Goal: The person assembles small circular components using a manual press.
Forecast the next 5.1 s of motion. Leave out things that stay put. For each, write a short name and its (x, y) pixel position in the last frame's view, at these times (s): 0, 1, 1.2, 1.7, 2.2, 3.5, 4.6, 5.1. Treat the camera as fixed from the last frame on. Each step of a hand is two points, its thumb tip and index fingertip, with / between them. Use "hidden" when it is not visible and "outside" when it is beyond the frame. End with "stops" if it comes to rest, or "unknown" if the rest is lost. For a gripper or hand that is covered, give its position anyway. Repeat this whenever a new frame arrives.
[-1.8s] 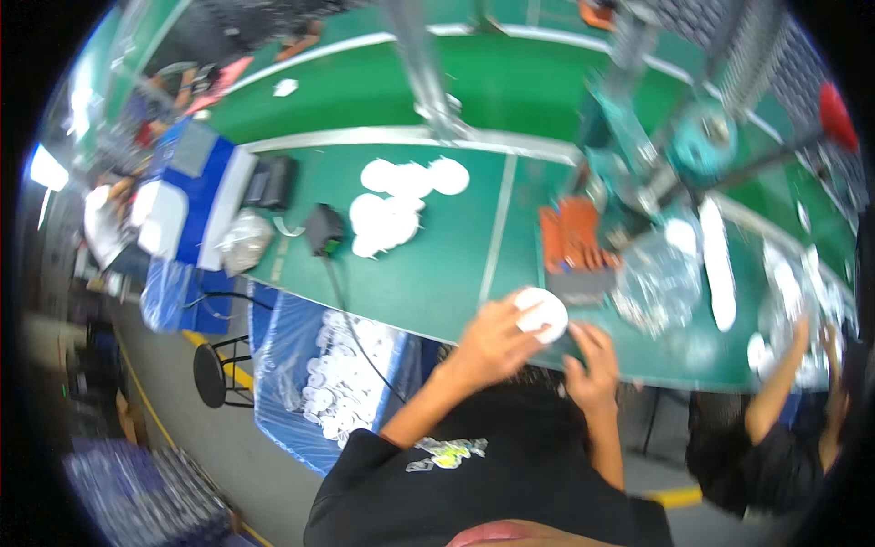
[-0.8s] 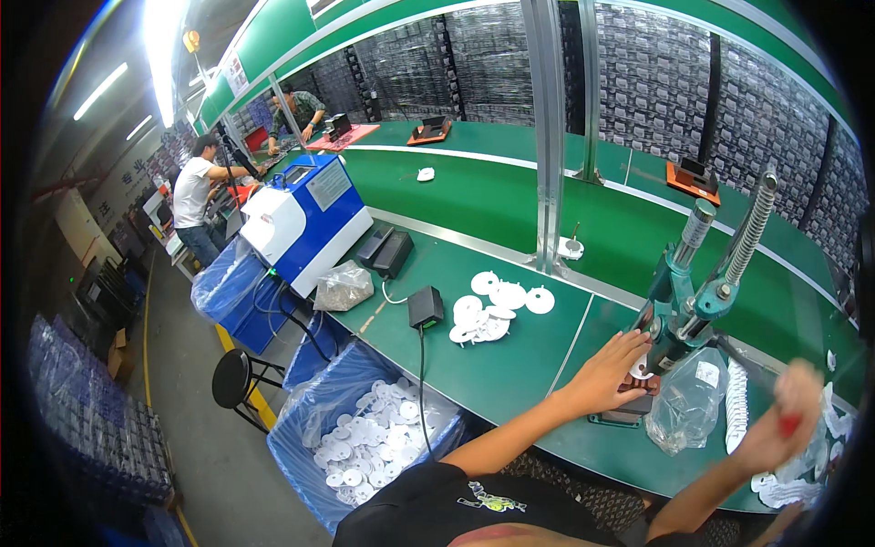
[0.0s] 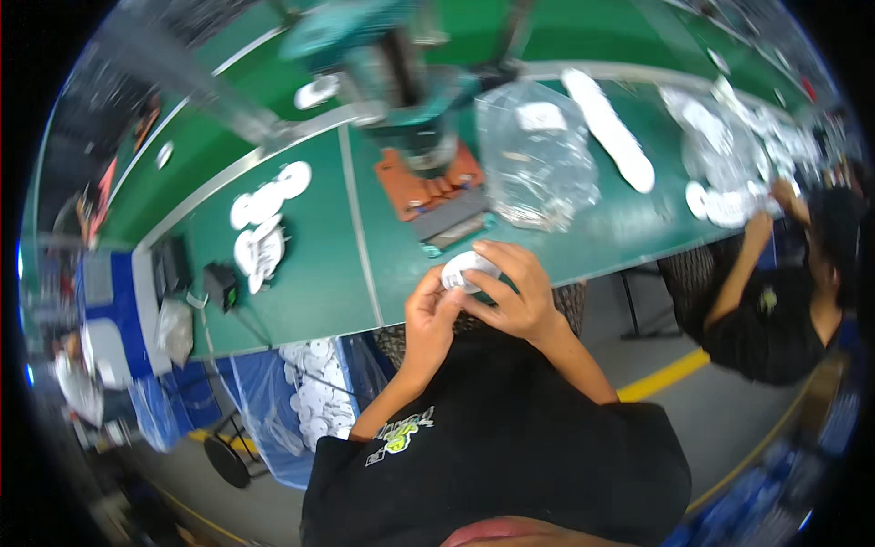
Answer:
white plastic disc: (469, 271) (638, 178) (638, 178) (638, 178) (638, 178) (638, 178) hidden hidden
white plastic disc: (293, 179) (295, 186) (328, 225) (406, 275) (407, 282) (432, 282) (428, 164) (412, 158)
press lever with red knob: (520, 21) (520, 21) (520, 21) (520, 21) hidden hidden hidden (588, 79)
small metal pin: hidden hidden hidden hidden (529, 181) (453, 283) hidden hidden
left hand: (456, 289)/(457, 263) (288, 196)/(282, 190) (294, 231)/(297, 225) (406, 285)/(379, 250) (415, 302)/(404, 269) (455, 314)/(442, 267) (439, 192)/(429, 158) (445, 187)/(411, 155)
right hand: (458, 297)/(469, 267) (628, 196)/(651, 179) (543, 220)/(545, 194) (529, 187)/(522, 167) (535, 194)/(534, 187) (461, 289)/(462, 279) unknown

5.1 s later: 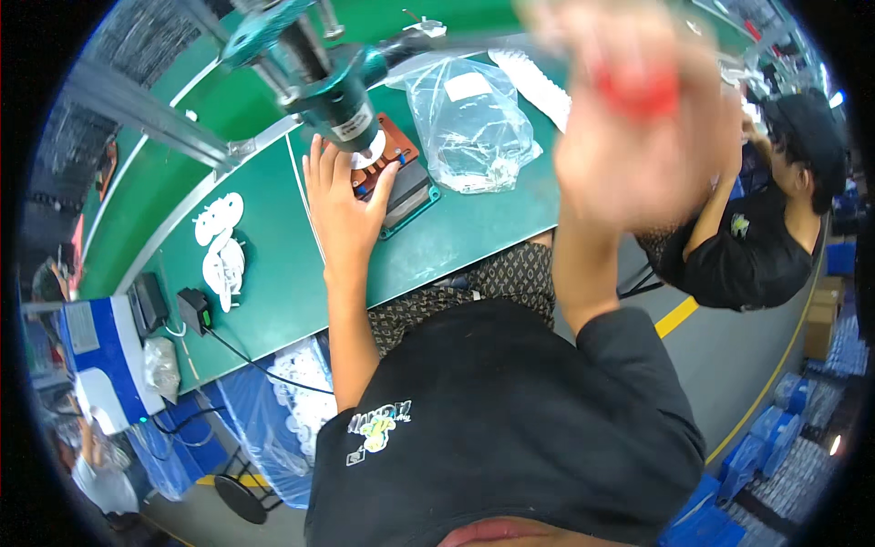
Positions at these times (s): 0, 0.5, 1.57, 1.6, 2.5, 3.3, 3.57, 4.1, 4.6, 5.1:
white plastic disc: (365, 146) (394, 187) (593, 137) stops
white plastic disc: (231, 209) (231, 209) (211, 206) (212, 214) (368, 257) (390, 267) (389, 266) (381, 261) (403, 185) (379, 142)
press lever with red knob: (526, 48) (308, 3) (308, 3) (308, 3) (308, 3) (308, 3) (308, 3) (308, 3) (308, 3) (373, 27)
small metal pin: hidden hidden hidden hidden (470, 155) (411, 260) (408, 262) hidden hidden hidden
left hand: (397, 165)/(360, 140) (397, 203)/(369, 175) (231, 193)/(215, 181) (233, 194)/(218, 182) (388, 277)/(357, 235) (410, 287)/(384, 242) (408, 287)/(382, 241) (389, 284)/(383, 253) (390, 207)/(388, 183) (402, 177)/(371, 148)
right hand: (693, 92)/(634, 100) (529, 143)/(542, 62) (593, 153)/(613, 139) (593, 160)/(611, 148) (477, 168)/(472, 154) (417, 261)/(424, 252) (415, 264)/(420, 255) (418, 272)/(414, 252) (454, 219)/(445, 209) unknown

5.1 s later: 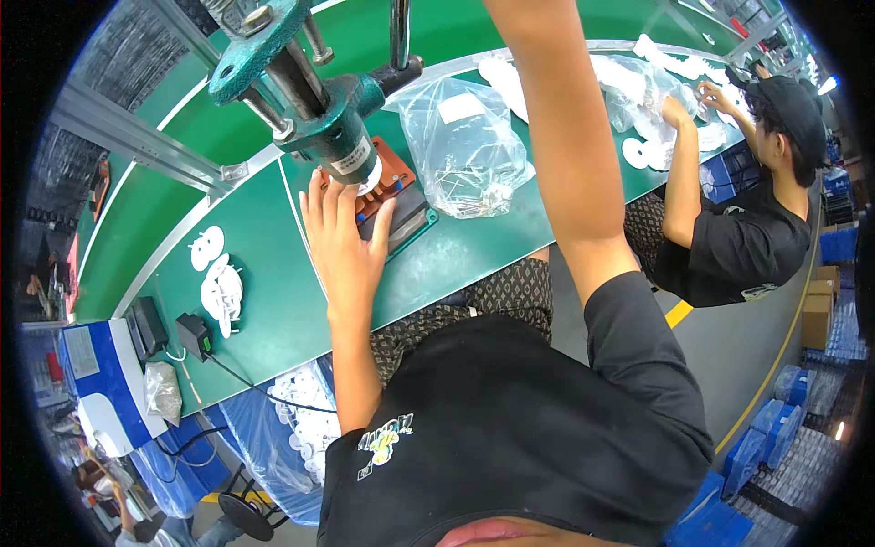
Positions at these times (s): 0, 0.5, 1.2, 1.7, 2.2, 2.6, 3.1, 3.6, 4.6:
white plastic disc: (362, 172) (365, 181) (425, 271) (591, 167) (578, 157) stops
white plastic disc: (212, 242) (212, 242) (212, 242) (212, 242) (210, 246) (205, 252) (194, 246) (359, 281) (368, 280)
press lever with red knob: (349, 55) (481, 134) outside outside outside outside outside hidden hidden
left hand: (387, 206)/(355, 179) (375, 197)/(341, 162) (422, 292)/(416, 269) (223, 243)/(209, 233) (216, 246)/(204, 239) (212, 250)/(196, 241) (193, 252)/(181, 236) (364, 290)/(350, 264) (389, 296)/(371, 270)

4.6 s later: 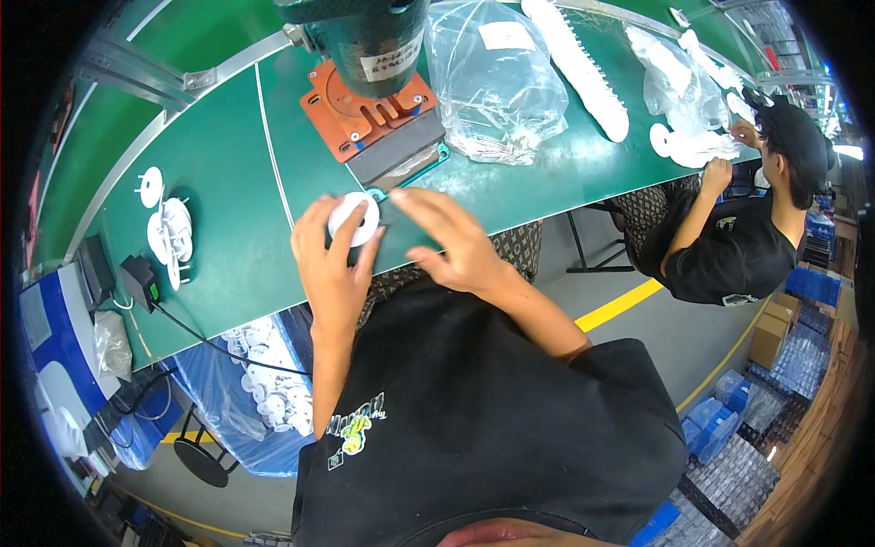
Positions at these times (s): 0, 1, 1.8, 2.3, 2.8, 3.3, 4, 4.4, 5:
white plastic disc: (354, 219) (344, 100) (401, 225) (614, 133) (623, 133) stops
white plastic disc: (152, 187) (152, 187) (152, 187) (152, 187) (152, 178) (160, 160) (352, 228) (366, 237) (363, 237)
small metal pin: hidden hidden hidden hidden hidden hidden (424, 223) (385, 216) (376, 225)
left hand: (374, 238)/(358, 205) (374, 129)/(330, 85) (386, 240)/(377, 199) (137, 173)/(124, 163) (137, 188)/(134, 174) (158, 160)/(152, 144) (356, 249)/(344, 202) (389, 256)/(363, 208) (384, 250)/(367, 202)

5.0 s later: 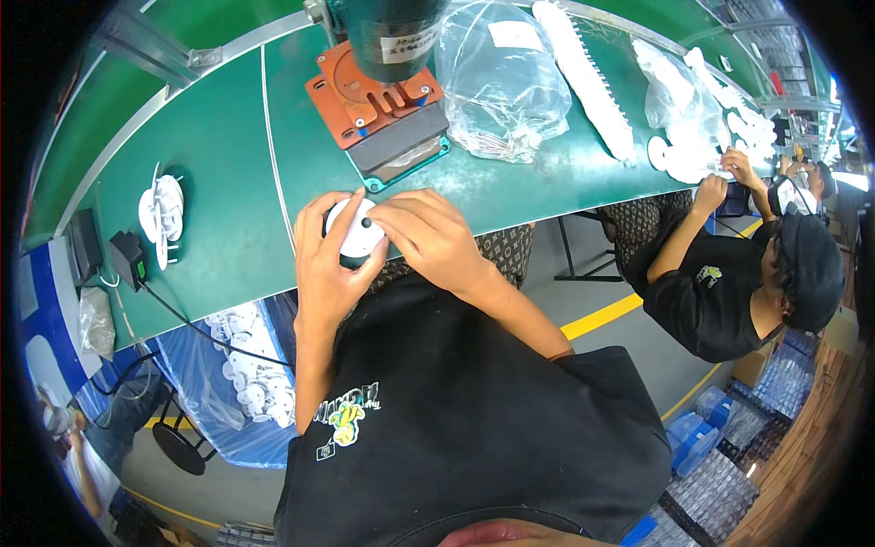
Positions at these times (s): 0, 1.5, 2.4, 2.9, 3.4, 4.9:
white plastic disc: (355, 227) (398, 78) (398, 76) (359, 157) (610, 155) (625, 148)
white plastic disc: hidden hidden hidden hidden (163, 201) (338, 207)
press lever with red knob: hidden hidden (658, 128) outside outside hidden
left hand: (375, 242)/(362, 193) (385, 106)/(360, 47) (394, 113)/(376, 63) (380, 167)/(370, 124) (178, 176)/(161, 154) (348, 227)/(341, 204)

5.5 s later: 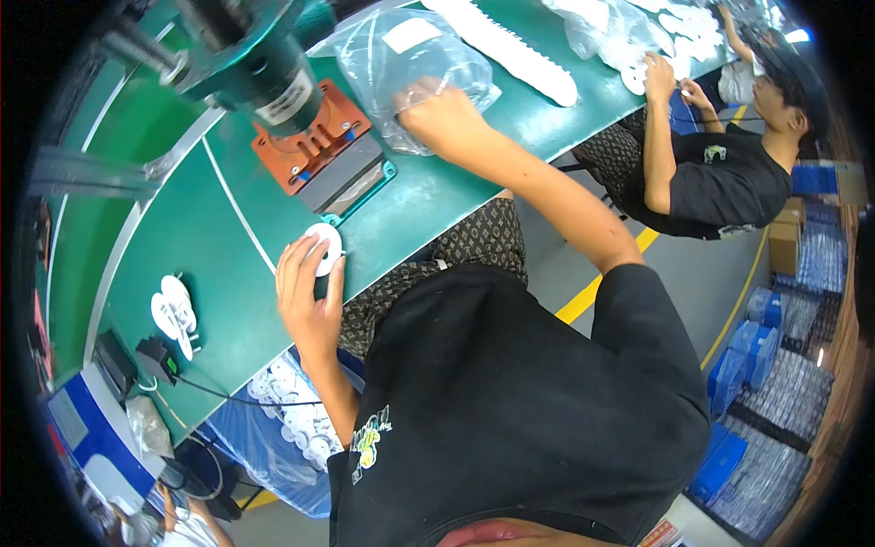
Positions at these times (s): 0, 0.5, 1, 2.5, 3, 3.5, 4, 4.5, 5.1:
white plastic disc: (321, 249) (354, 257) (360, 251) (313, 131) (313, 123) (312, 117) (409, 238) (551, 117) (560, 95)
press lever with red knob: hidden hidden hidden hidden (480, 5) outside stops
small metal pin: hidden (401, 197) (370, 252) hidden hidden hidden hidden hidden hidden
left hand: (337, 263)/(323, 244) (370, 276)/(355, 253) (382, 271)/(363, 247) (327, 159)/(305, 138) (344, 148)/(302, 130) (331, 145)/(308, 125) (419, 261)/(397, 241) (191, 329)/(176, 324) (169, 330)/(162, 326)
right hand: (410, 116)/(410, 109) (407, 198)/(402, 180) (381, 254)/(374, 241) (423, 146)/(428, 107) (773, 270)/(668, 240) outside (397, 260)/(408, 231) (527, 136)/(562, 118) (542, 107)/(560, 95)

